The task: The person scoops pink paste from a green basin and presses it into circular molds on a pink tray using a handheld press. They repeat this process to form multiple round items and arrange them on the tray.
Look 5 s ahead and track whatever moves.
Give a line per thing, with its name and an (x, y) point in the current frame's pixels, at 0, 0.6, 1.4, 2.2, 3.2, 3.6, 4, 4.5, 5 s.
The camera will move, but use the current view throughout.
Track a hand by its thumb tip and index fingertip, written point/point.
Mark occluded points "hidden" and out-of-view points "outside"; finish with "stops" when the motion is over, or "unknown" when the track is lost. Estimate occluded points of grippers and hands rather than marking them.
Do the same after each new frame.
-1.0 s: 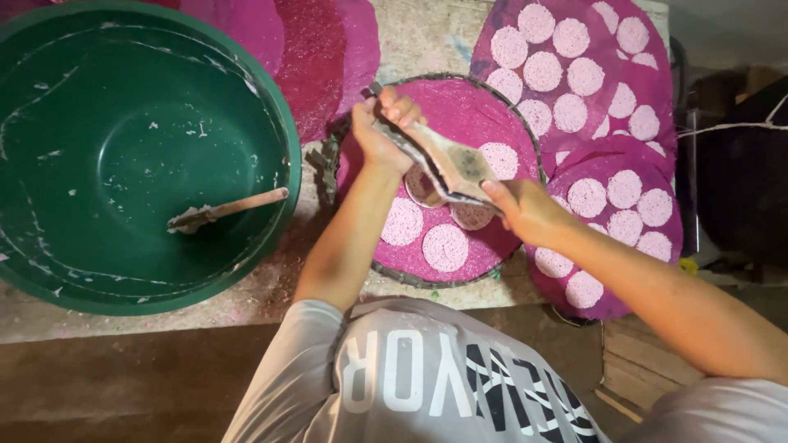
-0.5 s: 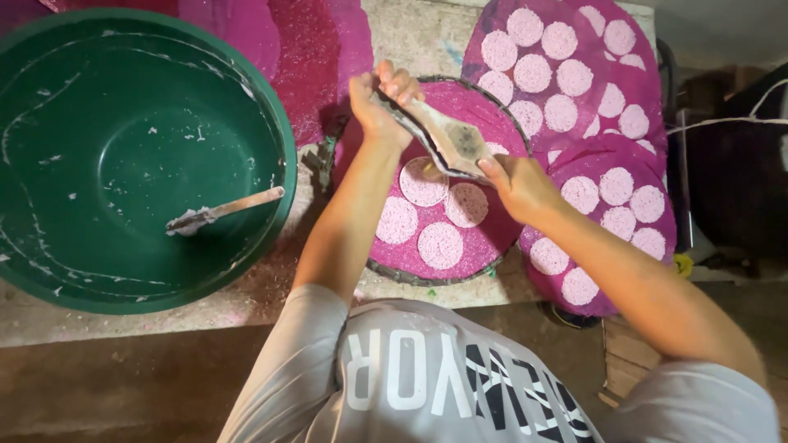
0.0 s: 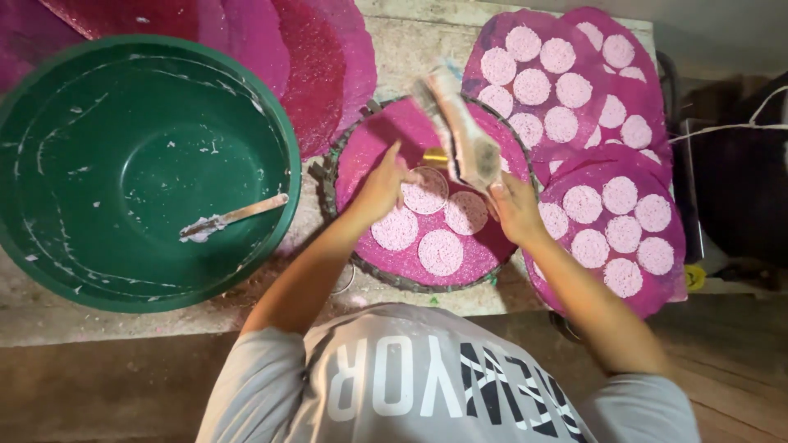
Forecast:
wooden hand press with brass cylinder: (468, 145) (564, 207) (398, 427) (54, 388) outside outside outside outside outside
wooden spatula: (234, 217) (234, 217) (234, 217) (236, 218) (276, 207) (233, 214) (191, 221) (185, 190) (170, 109)
thin ring mold: (424, 190) (416, 183) (362, 194) stops
left hand: (405, 160)/(397, 139) (419, 212)/(399, 138) outside/(421, 361) (76, 428)/(87, 391) outside outside outside outside outside
right hand: (495, 181)/(488, 195) (585, 248)/(524, 257) (454, 417)/(445, 361) (69, 317)/(26, 313) (189, 315)/(168, 283) (116, 310)/(132, 300) (45, 360)/(11, 341) (94, 317)/(68, 283) (50, 246)/outside

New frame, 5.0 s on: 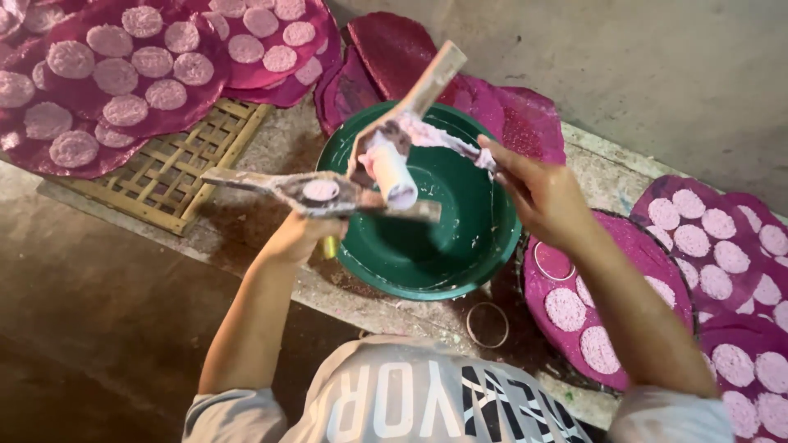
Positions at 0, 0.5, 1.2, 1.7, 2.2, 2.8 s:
wooden hand press with brass cylinder: (339, 188) (345, 172) (398, 193) (401, 172) (365, 171) (392, 219)
wooden spatula: (465, 149) (432, 173) (484, 187) (471, 163) (519, 148) (480, 242)
left hand: (339, 229)/(345, 191) (365, 213)/(370, 186) (399, 195)/(383, 131) (425, 197)/(391, 133) (378, 179)/(358, 130) (407, 239)/(404, 200)
right hand: (499, 181)/(487, 146) (453, 196)/(447, 169) (498, 206)/(486, 209) (488, 187)/(490, 172) (545, 173)/(548, 172) (445, 249)/(438, 226)

